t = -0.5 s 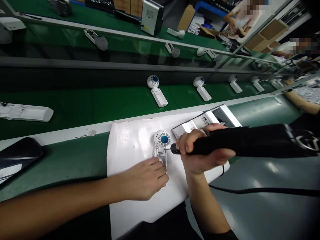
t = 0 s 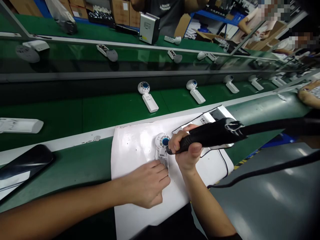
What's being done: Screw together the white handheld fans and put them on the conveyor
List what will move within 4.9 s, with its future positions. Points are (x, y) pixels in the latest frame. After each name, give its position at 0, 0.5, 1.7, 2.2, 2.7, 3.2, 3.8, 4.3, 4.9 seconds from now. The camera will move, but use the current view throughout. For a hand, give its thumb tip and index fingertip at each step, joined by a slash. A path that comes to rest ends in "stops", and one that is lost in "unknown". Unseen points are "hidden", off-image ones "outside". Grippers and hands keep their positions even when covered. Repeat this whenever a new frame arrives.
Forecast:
black electric screwdriver: (207, 135) (280, 138) (195, 132) (285, 150) (246, 141) (209, 132) (287, 129) (289, 164) (219, 132)
white handheld fan: (162, 151) (89, 115) (44, 117) (44, 117) (44, 117) (44, 117) hidden hidden hidden
white handheld fan: (147, 97) (147, 97) (161, 151) (164, 149) (163, 149) (164, 150) (103, 114) (15, 133) (15, 133)
white handheld fan: (195, 91) (195, 91) (195, 91) (195, 91) (195, 91) (195, 91) (195, 91) (141, 103) (163, 150)
left hand: (163, 188)/(161, 186) (129, 116)/(123, 108) (171, 186)/(166, 182) (169, 185)/(164, 183) (169, 185)/(164, 183) (169, 185)/(163, 183) (130, 123)/(127, 122) (150, 120)/(147, 122) (168, 181)/(163, 178)
right hand: (204, 146)/(190, 131) (256, 136)/(234, 124) (201, 148)/(175, 129) (282, 171)/(225, 123) (277, 163)/(211, 128) (217, 143)/(189, 130) outside/(258, 117) outside/(252, 136) (222, 146)/(189, 126)

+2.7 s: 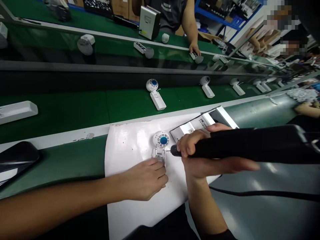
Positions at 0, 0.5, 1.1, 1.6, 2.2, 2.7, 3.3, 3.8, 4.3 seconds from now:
black electric screwdriver: (247, 144) (209, 133) (289, 133) (290, 169) (220, 134) (189, 126) (281, 136) (217, 128) (203, 127)
white handheld fan: (160, 149) (161, 150) (97, 110) outside stops
white handheld fan: (155, 94) (155, 94) (155, 94) (139, 100) (160, 150) stops
left hand: (165, 185)/(160, 183) (165, 185)/(159, 182) (127, 121)/(123, 120) (148, 119)/(144, 121) (163, 181)/(159, 178) (160, 179)/(157, 180) (162, 180)/(158, 180) stops
right hand: (280, 169)/(211, 129) (217, 145)/(188, 131) outside/(259, 120) outside/(253, 139) (223, 149)/(188, 126) (184, 138)/(166, 125) (281, 141)/(234, 122) (223, 135)/(193, 124) (202, 134)/(184, 127)

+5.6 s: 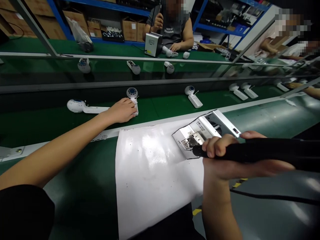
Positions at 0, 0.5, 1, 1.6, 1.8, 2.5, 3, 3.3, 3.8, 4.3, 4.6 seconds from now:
black electric screwdriver: (262, 151) (236, 145) (196, 130) (193, 125) (203, 126) (192, 129) (243, 133) (243, 126) (210, 129) (191, 125) (259, 139)
white handheld fan: (133, 100) (163, 150) (163, 150) (162, 150) (163, 150) (161, 150) (162, 150) (162, 150) (161, 150) (160, 149) (91, 122)
left hand: (135, 114)/(135, 112) (167, 184)/(164, 183) (167, 184)/(164, 181) (167, 184)/(165, 182) (167, 184)/(164, 182) (165, 183)/(162, 182) (166, 183)/(162, 183) (166, 183)/(162, 183) (167, 184)/(164, 182) (165, 185)/(162, 181) (117, 135)/(116, 138)
right hand: (307, 172)/(244, 137) (247, 157)/(206, 136) (195, 140)/(178, 128) (191, 137)/(175, 126) (197, 138)/(177, 126) (189, 140)/(178, 123) (250, 137)/(229, 120) (249, 126)/(225, 119) (207, 134)/(190, 126) (192, 129)/(181, 126) (315, 147)/(271, 117)

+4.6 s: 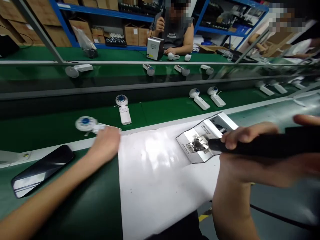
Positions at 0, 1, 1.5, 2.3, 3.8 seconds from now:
black electric screwdriver: (270, 145) (240, 148) (186, 132) (259, 132) (251, 138)
white handheld fan: (96, 127) (59, 130) (59, 130) hidden hidden
white handheld fan: (123, 109) (162, 154) (162, 156) (163, 154) (130, 129)
left hand: (120, 138)/(120, 141) (171, 184)/(167, 183) (172, 190)/(168, 187) (169, 189)/(164, 189) (142, 151)/(142, 153)
right hand: outside/(282, 122) (266, 163)/(214, 135) (185, 142)/(172, 132) (258, 137)/(236, 125) (258, 145)/(229, 124)

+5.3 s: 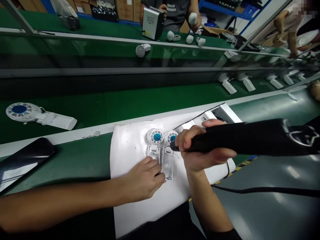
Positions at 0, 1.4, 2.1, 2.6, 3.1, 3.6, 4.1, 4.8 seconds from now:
black electric screwdriver: (245, 139) (202, 130) (253, 136) (219, 131) (283, 130) (206, 129) (208, 139) (226, 147)
white handheld fan: (154, 148) (154, 145) (152, 147) (152, 147) (151, 147) (146, 149) stops
right hand: (237, 149)/(206, 125) (204, 146)/(188, 122) (245, 147)/(214, 126) (218, 137)/(198, 128) (297, 139)/(253, 119) (210, 146)/(183, 122) (196, 153)/(181, 128) (228, 168)/(198, 131)

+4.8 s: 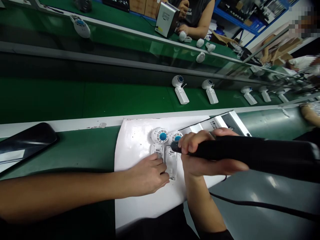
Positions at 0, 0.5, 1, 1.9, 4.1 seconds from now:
black electric screwdriver: (253, 155) (300, 165) outside (225, 135) hidden

